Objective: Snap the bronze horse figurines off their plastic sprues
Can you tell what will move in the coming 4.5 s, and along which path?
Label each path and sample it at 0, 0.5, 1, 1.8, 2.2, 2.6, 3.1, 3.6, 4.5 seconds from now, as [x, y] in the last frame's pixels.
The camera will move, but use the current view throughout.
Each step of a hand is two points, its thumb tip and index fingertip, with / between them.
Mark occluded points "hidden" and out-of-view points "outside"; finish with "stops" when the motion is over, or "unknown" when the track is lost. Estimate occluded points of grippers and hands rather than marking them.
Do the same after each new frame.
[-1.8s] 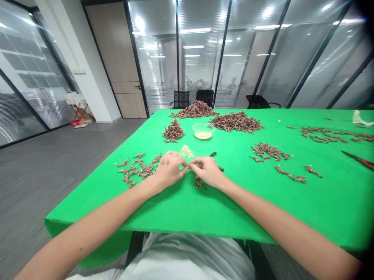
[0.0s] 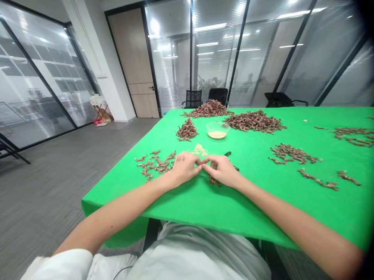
bronze horse figurine on sprue: [214, 182] [214, 182] [214, 182] [200, 167] [203, 161] stops
left hand: [202, 166]/[199, 166] [205, 165]/[201, 164] [209, 169]/[205, 166] [209, 175]/[210, 165] [212, 168]/[209, 159] [211, 162]/[207, 153] [212, 163]/[207, 153] [212, 165]/[206, 154] [213, 170]/[207, 160]
right hand: [203, 167]/[201, 167] [203, 165]/[204, 166] [206, 155]/[209, 161] [209, 153]/[210, 158] [210, 151]/[211, 156] [209, 152]/[209, 156] [206, 156]/[207, 161] [206, 155]/[207, 161] [208, 160]/[209, 164]

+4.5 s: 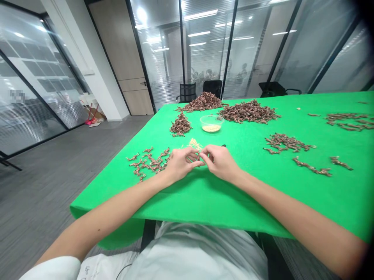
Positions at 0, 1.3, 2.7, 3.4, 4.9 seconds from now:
left hand: [207, 165]/[201, 156] [202, 160]/[201, 149] [201, 160]/[201, 149] [201, 161]/[202, 150] [205, 165]/[204, 154]

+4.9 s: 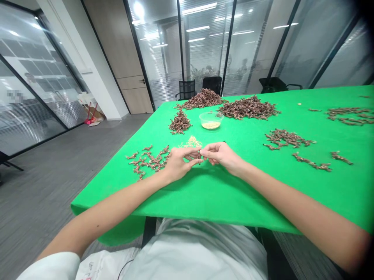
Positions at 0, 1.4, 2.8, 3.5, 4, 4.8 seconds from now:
bronze horse figurine on sprue: [198, 156] [197, 151] [191, 148] stops
left hand: [204, 162]/[203, 151] [202, 153]/[200, 151] [192, 151]/[193, 150] [192, 149]/[195, 149] stops
right hand: [200, 154]/[202, 157] [201, 143]/[202, 154] [207, 155]/[202, 153] [204, 156]/[204, 157] [210, 163]/[209, 166] [207, 161]/[206, 160]

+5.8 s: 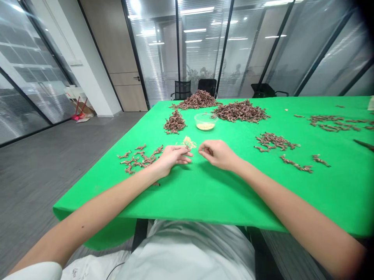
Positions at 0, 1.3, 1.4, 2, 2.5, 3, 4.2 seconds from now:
bronze horse figurine on sprue: [187, 149] [194, 151] stops
left hand: [190, 150]/[191, 152] [200, 158]/[198, 153] stops
right hand: [201, 153]/[201, 154] [195, 152]/[196, 155] stops

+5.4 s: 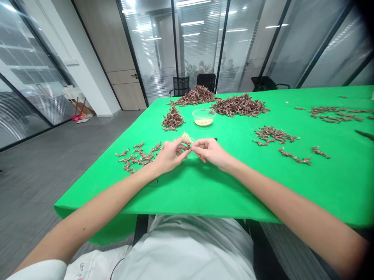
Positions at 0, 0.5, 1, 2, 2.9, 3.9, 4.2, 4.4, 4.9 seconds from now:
left hand: [193, 153]/[192, 147] [193, 154]/[192, 148] [197, 154]/[191, 146] [198, 154]/[192, 149] [195, 163]/[190, 154] [197, 156]/[189, 148] stops
right hand: [188, 150]/[192, 153] [188, 151]/[193, 154] [191, 146]/[193, 149] [194, 146]/[194, 148] [191, 152]/[200, 158] [191, 146]/[193, 149] stops

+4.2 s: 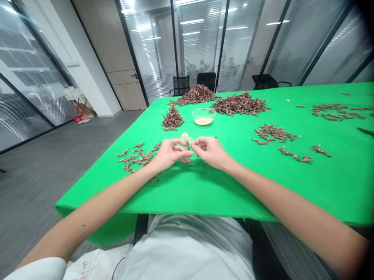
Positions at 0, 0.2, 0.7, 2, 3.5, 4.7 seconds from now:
left hand: [196, 155]/[188, 148] [196, 155]/[188, 148] [197, 157]/[190, 149] [196, 157]/[190, 148] [194, 161]/[193, 152] [190, 147]/[184, 145]
right hand: [190, 148]/[192, 150] [190, 148]/[192, 151] [192, 148]/[193, 151] [192, 145]/[194, 150] [191, 152]/[200, 158] [198, 144]/[200, 148]

